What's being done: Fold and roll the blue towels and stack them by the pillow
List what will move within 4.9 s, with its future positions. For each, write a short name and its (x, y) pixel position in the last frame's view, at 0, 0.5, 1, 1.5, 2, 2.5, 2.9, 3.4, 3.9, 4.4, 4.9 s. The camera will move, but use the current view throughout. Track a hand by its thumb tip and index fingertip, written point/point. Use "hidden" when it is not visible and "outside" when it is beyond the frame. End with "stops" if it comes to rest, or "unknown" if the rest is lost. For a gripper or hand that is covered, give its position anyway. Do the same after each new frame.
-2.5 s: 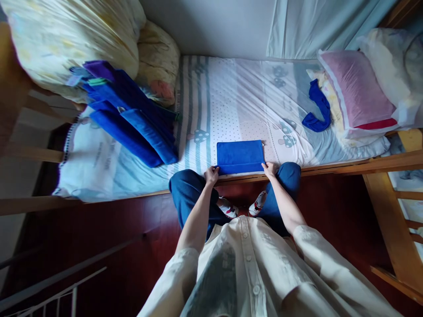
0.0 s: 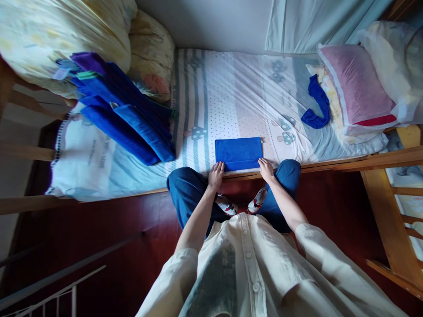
left hand: (220, 173)/(224, 163) (219, 174)/(225, 167) (216, 170)/(218, 164) (216, 165)/(215, 165) (215, 167)/(215, 166) (215, 167)/(214, 165) (215, 166)/(215, 164) (221, 169)/(220, 162) (220, 174)/(224, 163) (218, 175)/(224, 168) (216, 170)/(217, 162)

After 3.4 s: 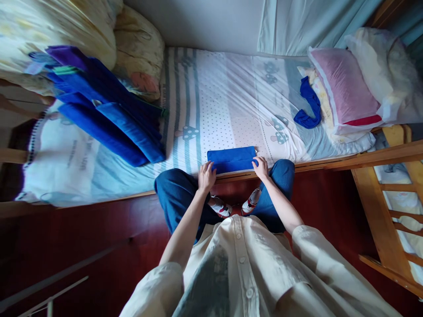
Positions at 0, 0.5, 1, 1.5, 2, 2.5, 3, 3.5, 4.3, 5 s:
blue towel: (232, 159) (232, 160) (232, 162) (232, 161) (231, 160) (230, 160) (230, 159) (227, 151) (126, 143) (119, 148)
left hand: (214, 169)/(213, 162) (213, 174)/(217, 163) (211, 175)/(217, 168) (209, 170)/(210, 162) (208, 162)/(206, 161) (206, 161)/(206, 161) (214, 160)/(209, 160) (215, 150)/(210, 139) (152, 159)/(136, 152) (147, 161)/(137, 158)
right hand: (253, 161)/(251, 158) (254, 166)/(247, 160) (255, 167)/(249, 165) (254, 162)/(252, 158) (251, 154)/(253, 157) (252, 154)/(254, 158) (252, 158)/(250, 151) (219, 153)/(217, 134) (80, 147)/(99, 140) (86, 152)/(91, 143)

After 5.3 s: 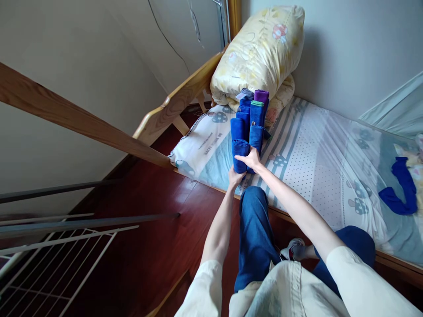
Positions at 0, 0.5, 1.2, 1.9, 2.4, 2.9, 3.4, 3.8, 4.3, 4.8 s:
blue towel: (406, 187) (406, 187) (406, 187) (406, 187) (408, 193) (402, 193) (374, 217) (363, 241) (353, 248) (375, 225)
left hand: (245, 171)/(240, 164) (245, 170)/(238, 161) (251, 171)/(247, 164) (300, 216)/(309, 209) (293, 215)/(304, 209) (293, 214)/(309, 209) (311, 218)/(317, 211) (372, 270)/(369, 261) (400, 251)/(370, 237) (343, 204)/(329, 200)
right hand: (234, 155)/(238, 149) (235, 158)/(241, 144) (308, 203)/(307, 194) (395, 229)/(392, 224) (392, 202)/(390, 197) (381, 198)/(376, 195) (362, 237)/(355, 233) (389, 281)/(379, 276) outside outside

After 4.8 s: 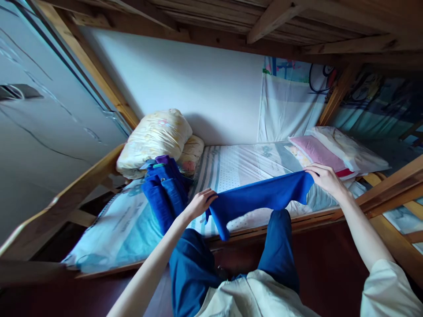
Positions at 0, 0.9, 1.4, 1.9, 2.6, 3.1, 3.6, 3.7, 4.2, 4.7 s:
blue towel: (259, 196) (238, 187) (240, 182) (242, 188) (244, 177) (245, 193) (245, 195) (243, 196) (240, 192) (240, 192)
left hand: (217, 195)/(216, 198) (179, 172)/(184, 172) (179, 180)/(180, 177) (188, 176)/(195, 174) (197, 194)/(203, 193) (200, 219)/(205, 220) (218, 207)/(216, 202) (223, 204)/(223, 201) (234, 214)/(231, 206) (233, 213)/(232, 204)
right hand: (307, 169)/(300, 172) (305, 164)/(301, 163) (308, 170)/(303, 172) (297, 168)/(293, 169) (290, 182)/(286, 182) (289, 205)/(286, 206) (288, 202)/(285, 202) (280, 196)/(277, 196) (231, 204)/(228, 198) (264, 200)/(262, 194)

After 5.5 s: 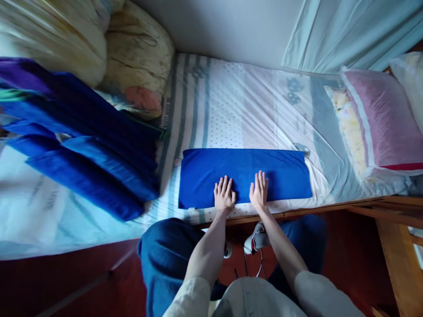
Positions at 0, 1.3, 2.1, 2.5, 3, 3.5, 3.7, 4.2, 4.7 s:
left hand: (232, 190)/(232, 177) (182, 189)/(185, 177) (191, 157)/(183, 148) (219, 164)/(215, 152) stops
right hand: (255, 183)/(256, 172) (244, 188)/(245, 176) (244, 188)/(245, 175) (244, 188)/(245, 176) (241, 182)/(242, 171) (270, 162)/(273, 152) (281, 161)/(285, 151) (293, 160)/(300, 151) (286, 179)/(292, 169)

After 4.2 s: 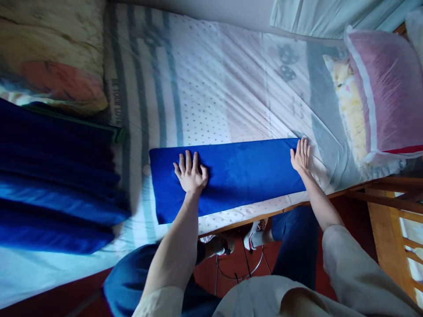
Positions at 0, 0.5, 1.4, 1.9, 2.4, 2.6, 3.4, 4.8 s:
blue towel: (231, 176) (231, 176) (231, 176) (231, 176) (231, 176) (231, 176) (244, 177) outside
left hand: (203, 166)/(195, 150) (204, 164)/(195, 150) (178, 214)/(157, 209) (230, 221)/(232, 205) (243, 171)/(248, 163) (245, 157)/(246, 147) (245, 143)/(245, 143) unknown
right hand: (290, 150)/(297, 139) (284, 173)/(289, 162) (282, 203)/(281, 195) (248, 206)/(247, 204) (245, 199)/(245, 200) (246, 198)/(245, 197) (252, 203)/(248, 203) outside/(413, 267)

